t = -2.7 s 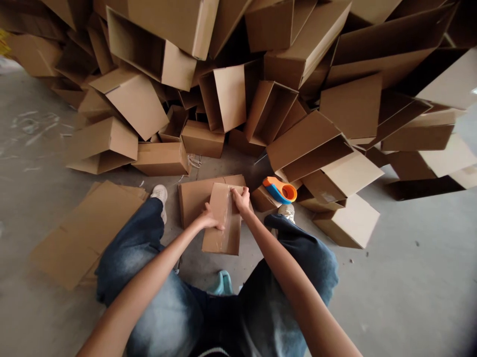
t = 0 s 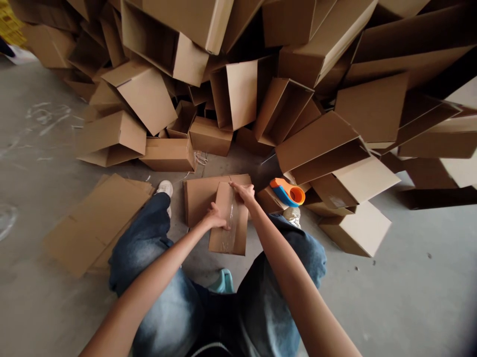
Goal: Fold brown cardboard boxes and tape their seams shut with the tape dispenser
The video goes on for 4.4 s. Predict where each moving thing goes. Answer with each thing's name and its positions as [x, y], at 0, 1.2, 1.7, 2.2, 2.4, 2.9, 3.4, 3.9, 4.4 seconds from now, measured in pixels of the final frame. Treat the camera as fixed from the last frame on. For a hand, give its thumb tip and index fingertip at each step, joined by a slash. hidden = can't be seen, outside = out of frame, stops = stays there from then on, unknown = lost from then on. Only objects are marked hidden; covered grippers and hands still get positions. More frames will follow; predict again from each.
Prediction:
right hand: [231, 182]/[246, 186] [238, 186]/[249, 180] [239, 197]/[255, 189] [235, 232]/[245, 216] [234, 233]/[244, 219] [235, 226]/[243, 216] [228, 236]/[242, 212] [229, 229]/[243, 205] [227, 229]/[243, 206]

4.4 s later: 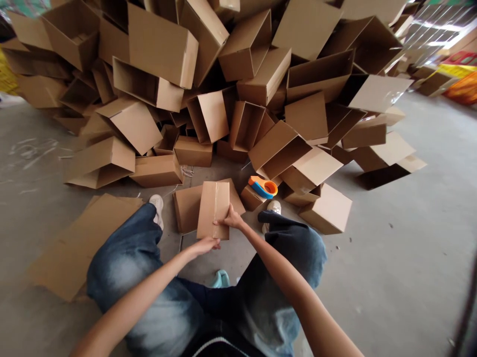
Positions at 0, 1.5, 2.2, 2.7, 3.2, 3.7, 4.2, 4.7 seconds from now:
left hand: [226, 244]/[223, 248] [215, 226]/[217, 234] [214, 228]/[216, 238] stops

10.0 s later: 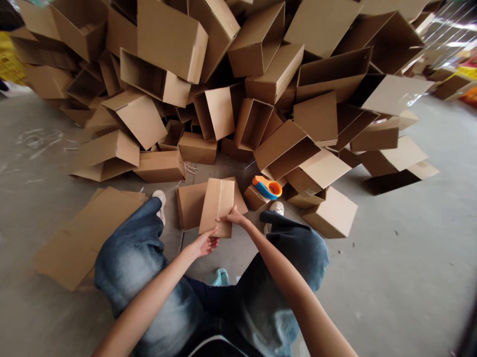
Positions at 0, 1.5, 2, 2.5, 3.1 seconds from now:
left hand: [218, 226]/[217, 239] [217, 226]/[216, 238] [217, 227]/[215, 237] [216, 227]/[211, 230] [220, 233]/[218, 244]

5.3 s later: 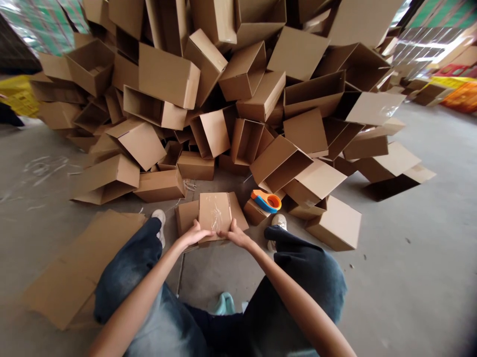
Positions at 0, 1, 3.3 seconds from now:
left hand: [215, 232]/[197, 218] [214, 223]/[199, 217] [217, 232]/[199, 208]

